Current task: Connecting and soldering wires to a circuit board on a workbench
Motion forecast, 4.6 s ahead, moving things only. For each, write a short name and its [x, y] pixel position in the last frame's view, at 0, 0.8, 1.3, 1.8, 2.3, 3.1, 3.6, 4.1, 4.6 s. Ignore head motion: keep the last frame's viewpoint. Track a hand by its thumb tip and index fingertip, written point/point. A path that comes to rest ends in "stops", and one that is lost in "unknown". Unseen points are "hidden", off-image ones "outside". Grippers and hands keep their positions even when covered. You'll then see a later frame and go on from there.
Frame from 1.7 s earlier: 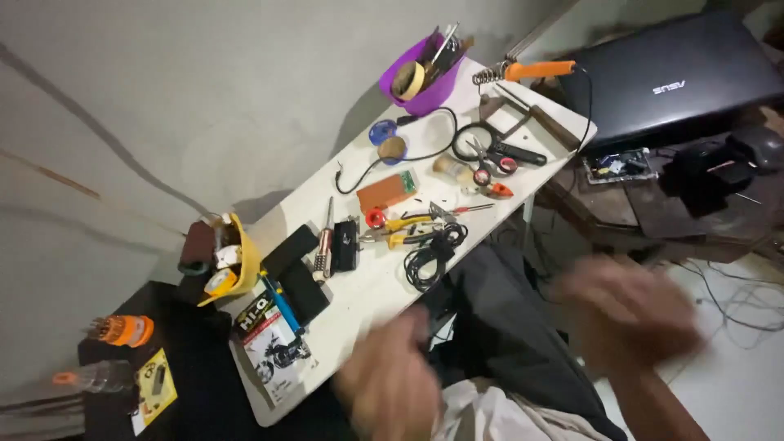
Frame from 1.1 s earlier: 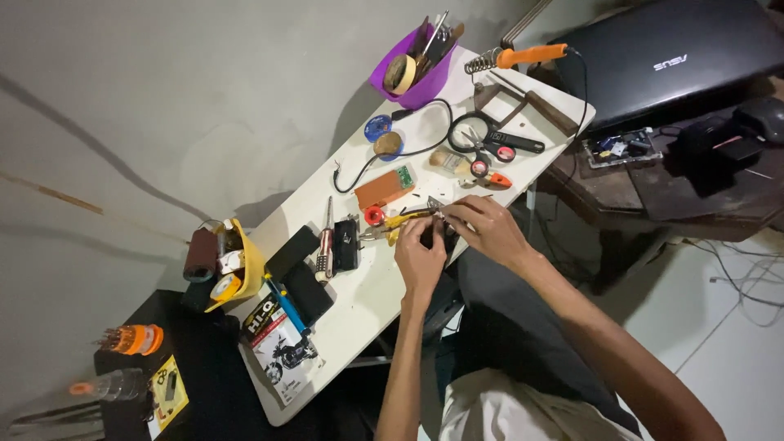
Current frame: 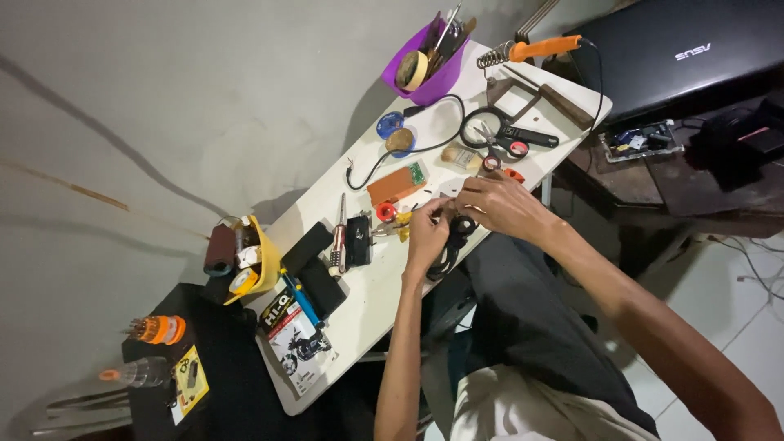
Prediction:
left hand: [448, 204]/[457, 199] [448, 204]/[455, 204] [443, 196]/[450, 206] [441, 195]/[447, 201] [452, 219]/[449, 211] [451, 214]/[448, 209] [442, 211]/[443, 208] [435, 209]/[436, 206] [434, 212]/[434, 206]
right hand: [462, 208]/[465, 207] [453, 210]/[460, 210] [452, 210]/[457, 209] [447, 210]/[451, 208] [450, 211]/[458, 206] [453, 212]/[461, 208] [450, 211]/[452, 210] [451, 214]/[449, 207] [436, 213]/[437, 205]

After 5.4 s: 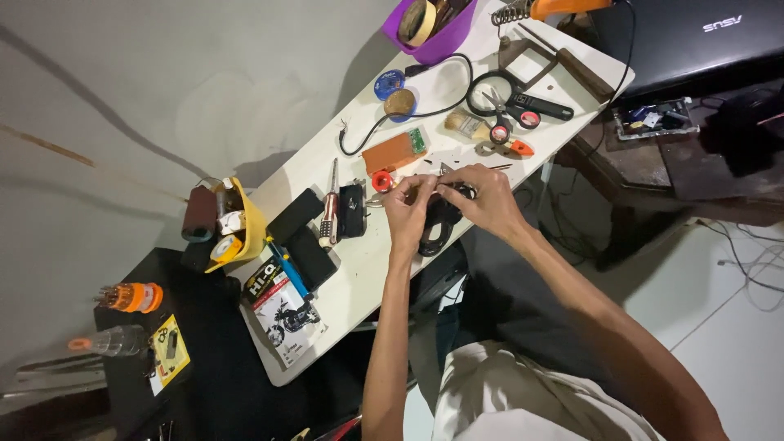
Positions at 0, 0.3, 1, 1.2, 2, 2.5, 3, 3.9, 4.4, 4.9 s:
coiled black cable: [439, 227] [439, 227] [441, 226] [440, 226] [446, 221] [451, 219] [452, 217] [454, 217] [460, 209] [459, 212]
left hand: [434, 178]/[434, 176] [433, 177]/[433, 178] [432, 183]/[436, 184] [431, 181]/[434, 182] [441, 187]/[443, 191] [440, 196]/[440, 195] [441, 198]/[442, 198] [443, 197]/[446, 196] stops
right hand: [440, 188]/[438, 180] [442, 185]/[441, 177] [447, 175]/[444, 177] [445, 175]/[442, 174] [448, 186]/[447, 179] [453, 180]/[451, 179] [450, 187]/[448, 182] [449, 183]/[455, 185] [503, 143]/[503, 139] [502, 135]/[513, 115]

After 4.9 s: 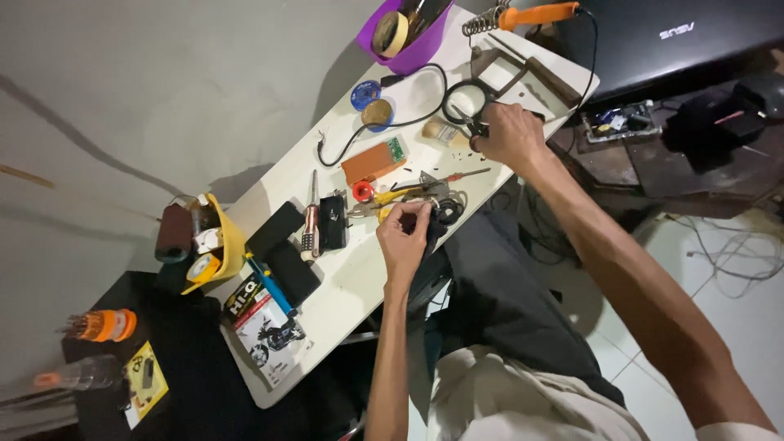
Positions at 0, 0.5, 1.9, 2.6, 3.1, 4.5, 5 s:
black and red scissors: [473, 126] [479, 177] [458, 222] [467, 222] [474, 217] [472, 210] [477, 190]
right hand: [477, 141]/[487, 122] [480, 196]/[472, 172] [458, 246]/[464, 228] [468, 244]/[466, 220] [478, 237]/[471, 214] [485, 225]/[467, 207] [482, 208]/[471, 190]

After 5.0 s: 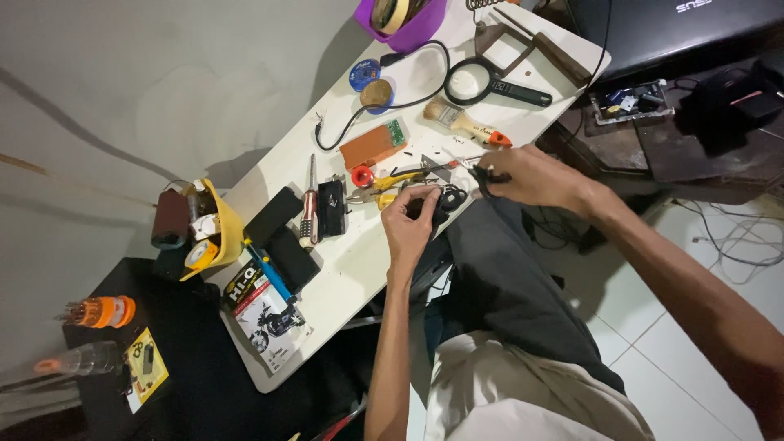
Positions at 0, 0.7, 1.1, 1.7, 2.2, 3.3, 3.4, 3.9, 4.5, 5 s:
black and red scissors: [481, 175] [438, 167] [459, 170] [469, 173] [469, 166] [466, 168] [466, 168] [476, 190] [472, 190] [470, 193]
left hand: [438, 190]/[438, 187] [445, 197]/[425, 172] [446, 193]/[443, 186] [444, 193]/[445, 193] [437, 186]/[438, 183] stops
right hand: [486, 194]/[475, 174] [449, 185]/[439, 152] [465, 185]/[456, 156] [456, 182]/[459, 168] [448, 179]/[450, 161] [443, 175]/[445, 161] [443, 177]/[445, 161] [490, 207]/[489, 186] [484, 207]/[482, 188] [483, 208]/[479, 189]

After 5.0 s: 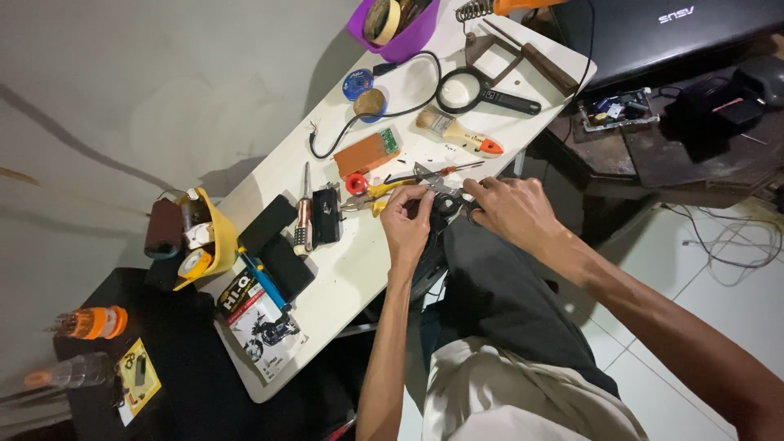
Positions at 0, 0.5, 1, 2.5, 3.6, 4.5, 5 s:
black and red scissors: [463, 198] [460, 202] [457, 205] [437, 157] [442, 184] [442, 186] [432, 225]
coiled black cable: [440, 217] [438, 219] [437, 219] [441, 212] [428, 218] [422, 233] [434, 202]
left hand: [430, 192]/[431, 192] [432, 193]/[430, 191] [430, 193]/[430, 194] [429, 189]/[434, 190] [412, 175]/[424, 184] [412, 190]/[417, 194] [408, 191]/[412, 192]
right hand: [476, 213]/[472, 195] [471, 221]/[472, 200] [470, 223]/[474, 203] [440, 177]/[437, 156] [431, 197]/[441, 179] [428, 200]/[434, 179] [426, 229]/[431, 244]

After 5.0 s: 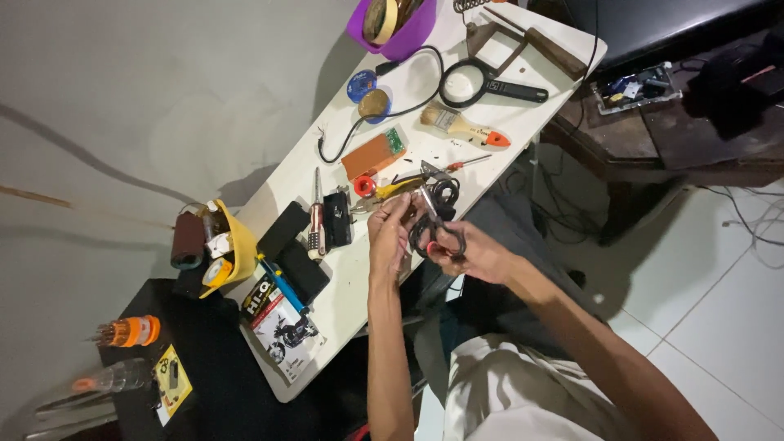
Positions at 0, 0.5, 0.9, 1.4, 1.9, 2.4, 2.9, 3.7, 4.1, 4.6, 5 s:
black and red scissors: [435, 225] [429, 226] [428, 224] [429, 223] [428, 224] [427, 224] [424, 222] [465, 194] [437, 180] [440, 172] [441, 173]
coiled black cable: [439, 202] [439, 202] [438, 202] [439, 201] [439, 201] [438, 201] [438, 200] [426, 228] stops
left hand: [411, 192]/[416, 193] [409, 195]/[413, 195] [413, 193]/[416, 195] [413, 197]/[416, 199] [411, 198]/[415, 199] [411, 196]/[416, 198] [410, 196]/[413, 198] [404, 183]/[408, 188] [415, 174]/[414, 183] [406, 172]/[413, 173] [418, 184]/[421, 180]
right hand: [428, 230]/[436, 245] [438, 216]/[438, 251] [437, 212]/[436, 248] [438, 213]/[437, 248] [427, 216]/[438, 244] [423, 223]/[437, 243] [424, 215]/[436, 244] [439, 201]/[444, 180] [423, 187]/[432, 174] stops

